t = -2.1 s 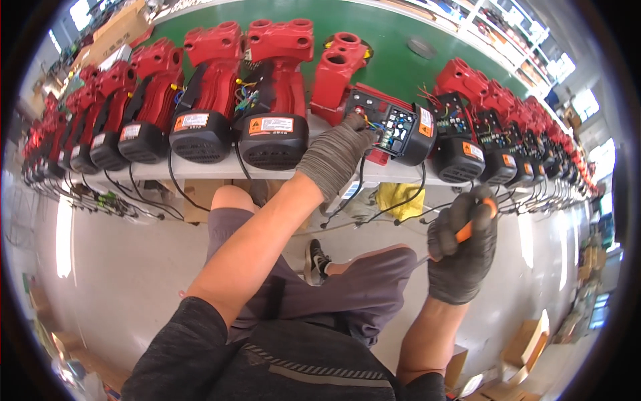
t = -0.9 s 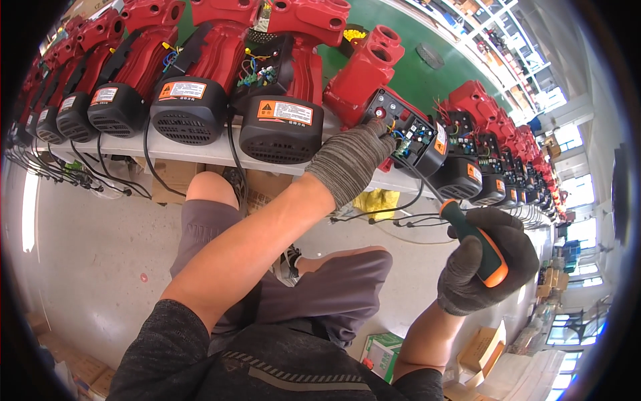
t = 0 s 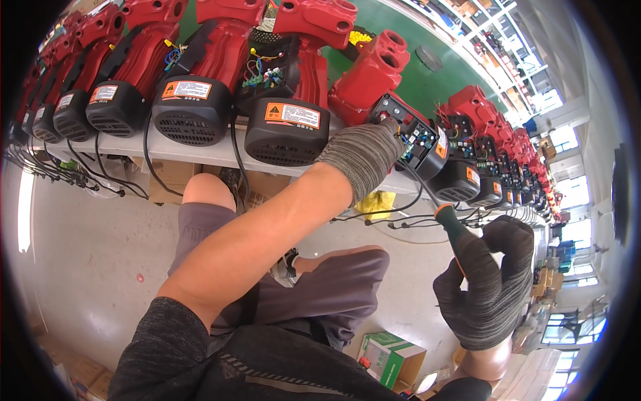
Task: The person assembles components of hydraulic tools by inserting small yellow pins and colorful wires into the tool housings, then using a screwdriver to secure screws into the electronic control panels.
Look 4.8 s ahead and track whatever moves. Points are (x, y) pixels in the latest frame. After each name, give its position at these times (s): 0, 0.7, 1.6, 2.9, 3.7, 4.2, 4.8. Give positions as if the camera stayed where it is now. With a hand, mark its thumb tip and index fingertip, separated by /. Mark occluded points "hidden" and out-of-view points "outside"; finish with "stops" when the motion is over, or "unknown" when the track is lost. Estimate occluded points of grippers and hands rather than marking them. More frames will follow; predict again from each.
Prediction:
green and orange screwdriver: (447, 215) (449, 222) (444, 225) hidden hidden hidden (378, 227)
black power cord with colored wires: hidden hidden (340, 203) (363, 187) stops
right hand: (461, 260)/(461, 230) (460, 268)/(466, 243) (451, 267)/(460, 248) (405, 168)/(414, 152) (392, 164)/(395, 157) (391, 165)/(399, 158) (389, 162)/(381, 170)

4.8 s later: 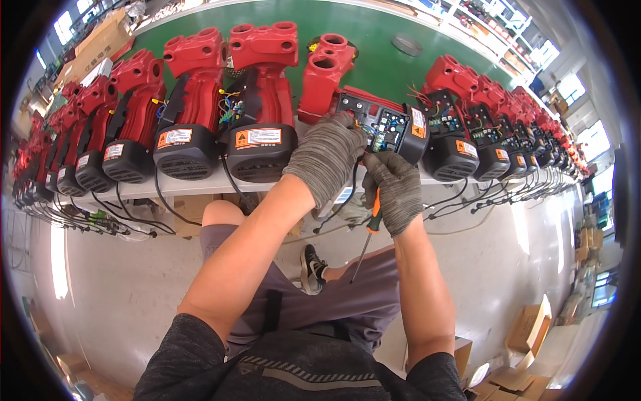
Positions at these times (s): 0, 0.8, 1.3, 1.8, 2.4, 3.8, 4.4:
green and orange screwdriver: (374, 223) (440, 276) (432, 285) (452, 269) (426, 188) (413, 203) (421, 207)
black power cord with colored wires: (353, 186) (354, 192) (353, 193) (351, 193) (343, 201) (345, 201) (351, 193)
right hand: (368, 157)/(364, 167) (472, 239)/(477, 208) (461, 252)/(467, 223) (500, 256)/(512, 228) (498, 205)/(541, 197) (428, 231)/(431, 221) (433, 236)/(433, 224)

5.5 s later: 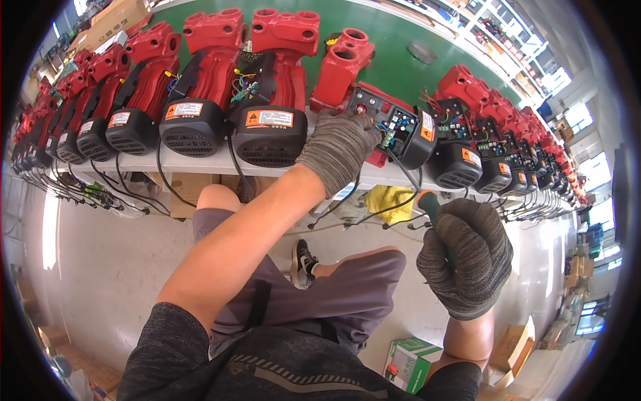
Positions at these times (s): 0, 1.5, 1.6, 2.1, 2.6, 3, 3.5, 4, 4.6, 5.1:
green and orange screwdriver: (428, 202) (395, 218) (401, 188) (379, 212) (408, 229) (431, 271) (426, 280) (438, 261) (469, 205) (454, 187)
right hand: (429, 238)/(437, 219) (391, 149)/(394, 152) (385, 152)/(392, 143) (384, 145)/(384, 151) (417, 167)/(421, 166) (446, 212)/(448, 209) (443, 235)/(450, 222) (453, 228)/(460, 215) (497, 209)/(532, 208) (482, 189)/(510, 185)

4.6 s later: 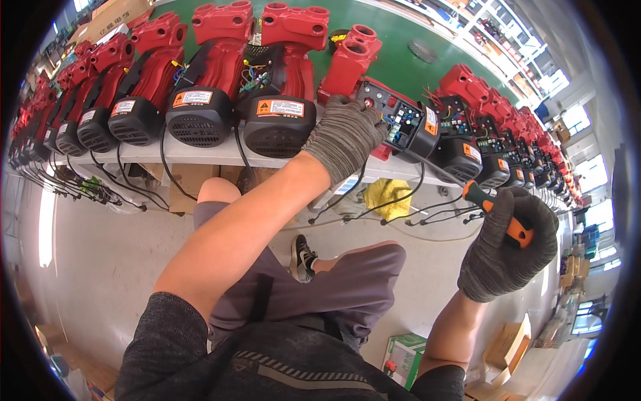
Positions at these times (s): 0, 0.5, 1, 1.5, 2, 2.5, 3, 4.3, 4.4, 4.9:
green and orange screwdriver: (474, 193) (460, 176) (459, 177) (456, 174) (454, 175) (434, 186) stops
black power cord with colored wires: (360, 180) (360, 179) (359, 178) (361, 178) (360, 179) (355, 183) (360, 179) (360, 178) (348, 191) (340, 196)
right hand: (500, 198)/(533, 196) (486, 180)/(512, 175) (484, 180)/(507, 178) (483, 178)/(505, 176) (477, 179)/(496, 175) (431, 212)/(449, 198) (430, 213)/(445, 206) (426, 221)/(440, 205) (431, 217)/(445, 209) (434, 226)/(441, 204)

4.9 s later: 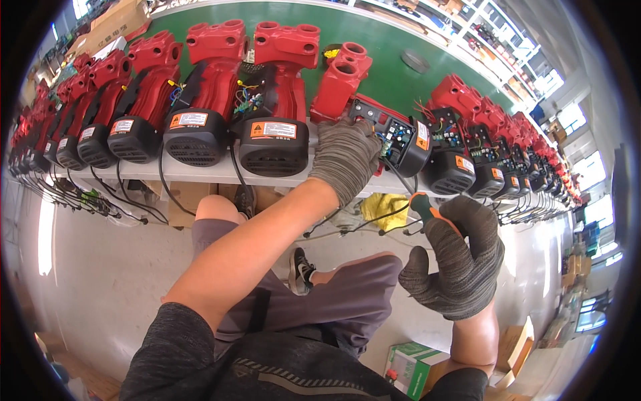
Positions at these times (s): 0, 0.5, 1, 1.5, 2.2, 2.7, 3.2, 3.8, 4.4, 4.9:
green and orange screwdriver: (421, 205) (412, 205) (407, 208) (408, 212) (403, 209) (405, 205) (407, 201) (412, 198) (414, 201) (445, 238)
black power cord with colored wires: (335, 213) hidden hidden hidden hidden hidden (351, 221) (346, 217) (342, 213) (339, 209)
right hand: (424, 242)/(428, 223) (415, 258)/(421, 225) (419, 257)/(418, 218) (414, 242)/(395, 200) (416, 262)/(409, 214) (423, 248)/(424, 215) (419, 241)/(410, 212) (415, 221)/(429, 211) (431, 216)/(438, 215) (449, 260)/(474, 257)

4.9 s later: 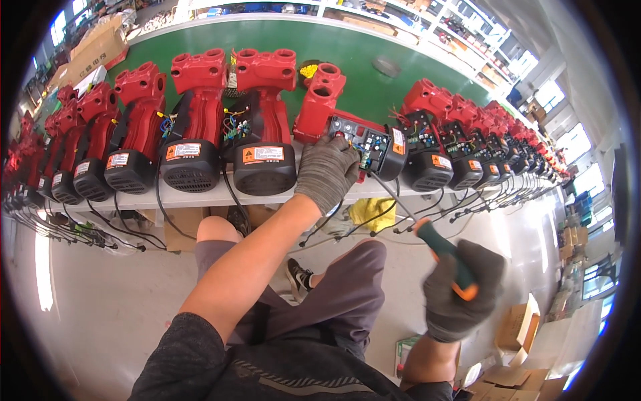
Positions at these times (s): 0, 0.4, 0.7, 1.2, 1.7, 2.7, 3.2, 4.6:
green and orange screwdriver: (426, 231) (436, 256) (445, 258) (425, 241) (402, 233) (363, 220) (365, 217) hidden
black power cord with colored wires: (329, 217) (340, 205) (342, 198) (341, 197) (341, 197) (340, 203) (340, 201) hidden
left hand: (351, 166)/(353, 156) (348, 165)/(351, 157) (343, 173)/(347, 162) (336, 154)/(333, 137) (319, 163)/(318, 158) (349, 167)/(353, 153) (343, 169)/(352, 156) (347, 175)/(355, 165)
right hand: (431, 250)/(454, 244) (453, 267)/(461, 265) (459, 270)/(470, 267) (410, 233)/(419, 226) (360, 164)/(360, 155) (360, 167)/(358, 167) (360, 165)/(359, 163) (346, 39)/(329, 35)

